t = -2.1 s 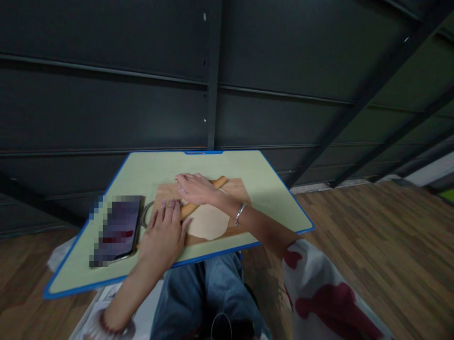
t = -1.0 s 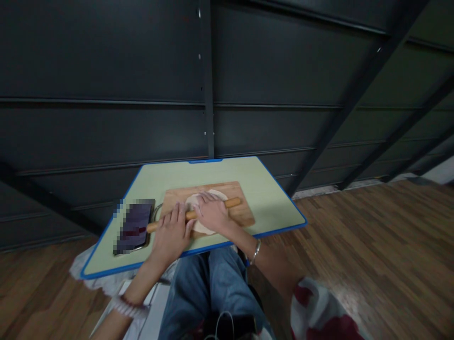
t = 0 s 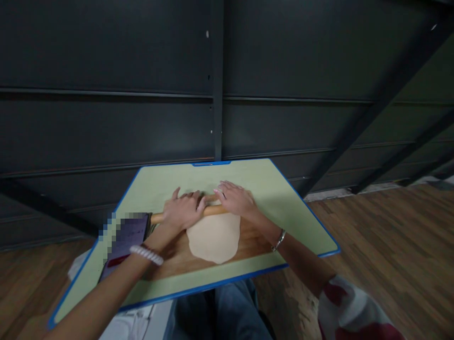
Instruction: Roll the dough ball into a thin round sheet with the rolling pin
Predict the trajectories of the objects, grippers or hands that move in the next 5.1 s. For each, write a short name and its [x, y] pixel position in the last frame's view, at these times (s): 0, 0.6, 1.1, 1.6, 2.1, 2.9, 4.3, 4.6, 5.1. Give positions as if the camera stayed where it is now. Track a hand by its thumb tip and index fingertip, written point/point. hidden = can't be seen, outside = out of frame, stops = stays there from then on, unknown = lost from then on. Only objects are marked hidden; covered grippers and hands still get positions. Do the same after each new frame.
wooden rolling pin: [204, 212] [204, 205] [200, 226] [198, 246] [207, 240] [207, 208] [209, 236] [214, 236] [230, 223]
left hand: [205, 201]/[201, 199] [200, 191]/[197, 193] [202, 231]/[199, 215] [188, 258]/[191, 239] [194, 250]/[195, 231] [207, 212]/[205, 194] [197, 233]/[197, 215] [210, 232]/[210, 213] [234, 204]/[234, 194]
right hand: [215, 192]/[217, 188] [217, 184]/[220, 185] [221, 230]/[218, 220] [235, 248]/[229, 235] [241, 239]/[239, 221] [226, 208]/[222, 189] [231, 270]/[235, 241] [227, 282]/[235, 246] [243, 250]/[246, 230]

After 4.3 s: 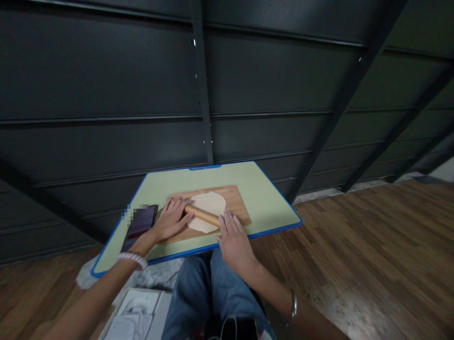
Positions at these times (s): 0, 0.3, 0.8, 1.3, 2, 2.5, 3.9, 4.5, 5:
wooden rolling pin: [201, 214] [205, 215] [218, 207] [225, 202] [216, 207] [210, 212] [229, 212] [231, 212] [215, 215]
left hand: [192, 213]/[192, 202] [202, 212]/[202, 200] [221, 194]/[222, 187] [238, 186]/[236, 183] [215, 193]/[215, 184] [218, 201]/[220, 184] [237, 203]/[246, 201] [237, 203]/[243, 189] [222, 203]/[228, 190]
right hand: [217, 236]/[220, 216] [214, 244]/[220, 219] [226, 223]/[229, 210] [235, 216]/[232, 206] [222, 237]/[216, 219] [202, 260]/[195, 243] [231, 242]/[225, 238] [231, 242]/[227, 248] [212, 240]/[201, 256]

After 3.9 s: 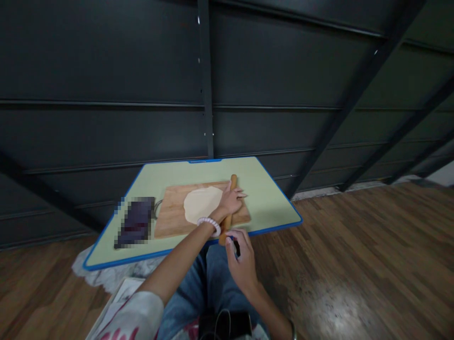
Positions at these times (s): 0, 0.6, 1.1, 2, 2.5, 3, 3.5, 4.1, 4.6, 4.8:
wooden rolling pin: [228, 209] [231, 208] [214, 211] [218, 212] [220, 212] [227, 212] [229, 217] [220, 221] [226, 209] [228, 202]
left hand: [237, 199]/[246, 198] [236, 199]/[243, 185] [222, 199]/[228, 186] [231, 200]/[234, 195] [238, 201]/[234, 196] [237, 198]/[240, 192] [238, 199]/[242, 196] [209, 222]/[220, 211] [220, 204]/[223, 194] [225, 192]/[225, 185]
right hand: [230, 240]/[224, 236] [230, 240]/[225, 245] [211, 237]/[198, 253] [216, 232]/[207, 251] [218, 231]/[210, 249] [233, 232]/[224, 246] [225, 239]/[225, 251] [248, 244]/[249, 241] [224, 211]/[224, 198] [231, 194]/[230, 187]

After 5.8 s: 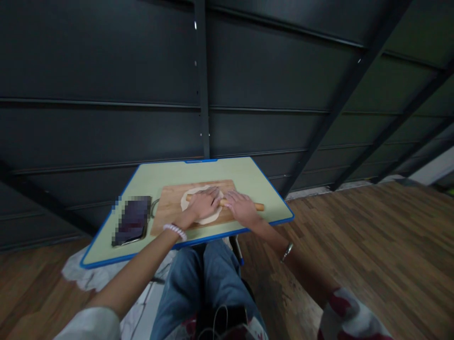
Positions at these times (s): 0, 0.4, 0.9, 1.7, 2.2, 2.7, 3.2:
wooden rolling pin: [224, 202] [222, 208] [190, 218] [179, 207] [179, 206] [186, 215] [191, 206]
left hand: [219, 198]/[219, 191] [214, 220]/[218, 206] [182, 237]/[185, 217] [178, 214]/[173, 200] [180, 215]/[177, 201] [183, 225]/[184, 210] [195, 203]/[194, 193]
right hand: [227, 205]/[224, 196] [224, 213]/[219, 204] [195, 220]/[186, 215] [171, 199]/[167, 194] [171, 190]/[174, 186] [193, 215]/[191, 202] [200, 206]/[204, 193]

